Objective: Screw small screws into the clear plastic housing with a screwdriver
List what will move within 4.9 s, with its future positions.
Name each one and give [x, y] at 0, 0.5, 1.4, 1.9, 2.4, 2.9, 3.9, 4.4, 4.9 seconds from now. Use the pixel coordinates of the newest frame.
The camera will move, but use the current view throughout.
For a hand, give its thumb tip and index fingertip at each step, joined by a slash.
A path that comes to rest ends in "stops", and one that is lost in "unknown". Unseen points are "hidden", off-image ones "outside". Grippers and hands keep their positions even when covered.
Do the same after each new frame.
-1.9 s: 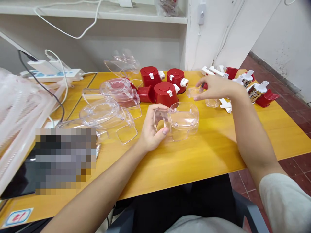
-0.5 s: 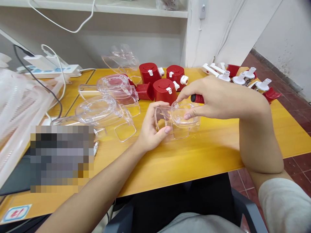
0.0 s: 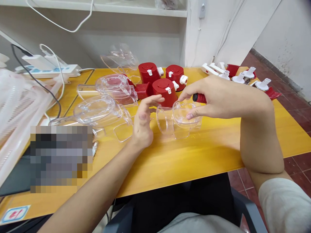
red-handled screwdriver: [199, 98] [233, 58] [254, 45] [243, 39] [208, 42] [177, 68] [173, 73] [178, 65] [172, 73]
small metal screw: hidden hidden hidden hidden [158, 106] [151, 101] [150, 103] [148, 100] [148, 102]
clear plastic housing with oval plate: [95, 114] [87, 116] [83, 117] stops
left hand: [147, 113]/[161, 99] [152, 113]/[155, 108] [154, 117]/[156, 116] [162, 108]/[158, 106] [159, 104]/[148, 104] [153, 102]/[140, 105] [152, 100]/[142, 105] [151, 98]/[140, 103] [150, 99]/[141, 103]
right hand: [185, 113]/[179, 105] [222, 66]/[197, 38] [230, 63]/[212, 13] [230, 12]/outside [157, 66]/[166, 46] [167, 85]/[168, 65] [162, 87]/[164, 71] [172, 72]/[168, 58] [166, 85]/[161, 74]

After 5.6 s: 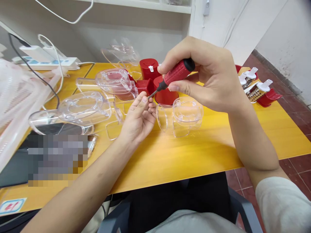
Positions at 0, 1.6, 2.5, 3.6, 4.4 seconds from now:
red-handled screwdriver: [174, 74] hidden [195, 40] [195, 43] [190, 42]
small metal screw: [148, 98] hidden [182, 105] [185, 108] [188, 107]
left hand: [149, 95]/[141, 93] [173, 148]/[167, 96] [180, 143]/[170, 106] [181, 144]/[173, 109] [181, 145]/[173, 107]

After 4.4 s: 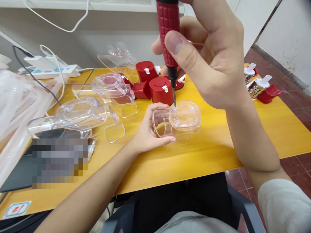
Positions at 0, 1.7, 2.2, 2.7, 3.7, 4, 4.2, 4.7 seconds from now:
red-handled screwdriver: [170, 42] [158, 31] [162, 37] [163, 36] [161, 36] [162, 38] [160, 38] [164, 39]
clear plastic housing: [176, 122] [164, 123] stops
small metal screw: [175, 109] [163, 107] [169, 108] [172, 108] [170, 107] stops
left hand: [176, 147]/[167, 109] [182, 73]/[167, 66] [187, 71]/[175, 64] [188, 73]/[169, 61] [193, 75]/[175, 66] [190, 77]/[177, 66] [182, 82]/[178, 66] [182, 78]/[175, 67]
right hand: [165, 31]/outside outside unknown

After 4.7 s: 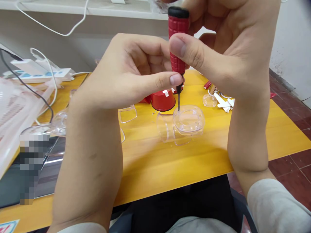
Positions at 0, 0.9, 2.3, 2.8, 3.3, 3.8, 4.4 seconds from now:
left hand: [194, 86]/[183, 75] [187, 76]/[179, 68] [186, 77]/[183, 68] [188, 79]/[181, 65] [187, 82]/[186, 65] [193, 76]/[188, 69] [190, 78]/[186, 71]
right hand: [169, 26]/outside [169, 23]/[148, 3] [182, 24]/outside [174, 28]/[149, 4] unknown

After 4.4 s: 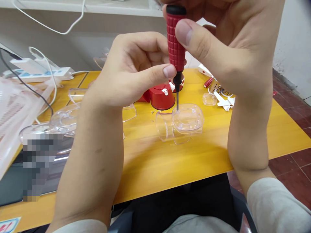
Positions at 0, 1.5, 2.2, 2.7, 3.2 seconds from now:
left hand: [189, 75]/[185, 68] [192, 92]/[186, 82] [192, 94]/[187, 84] [192, 97]/[180, 83] [183, 130]/[194, 109]
right hand: [179, 15]/outside [185, 19]/outside [187, 20]/[148, 5] [165, 21]/[146, 6] [166, 31]/[144, 13]

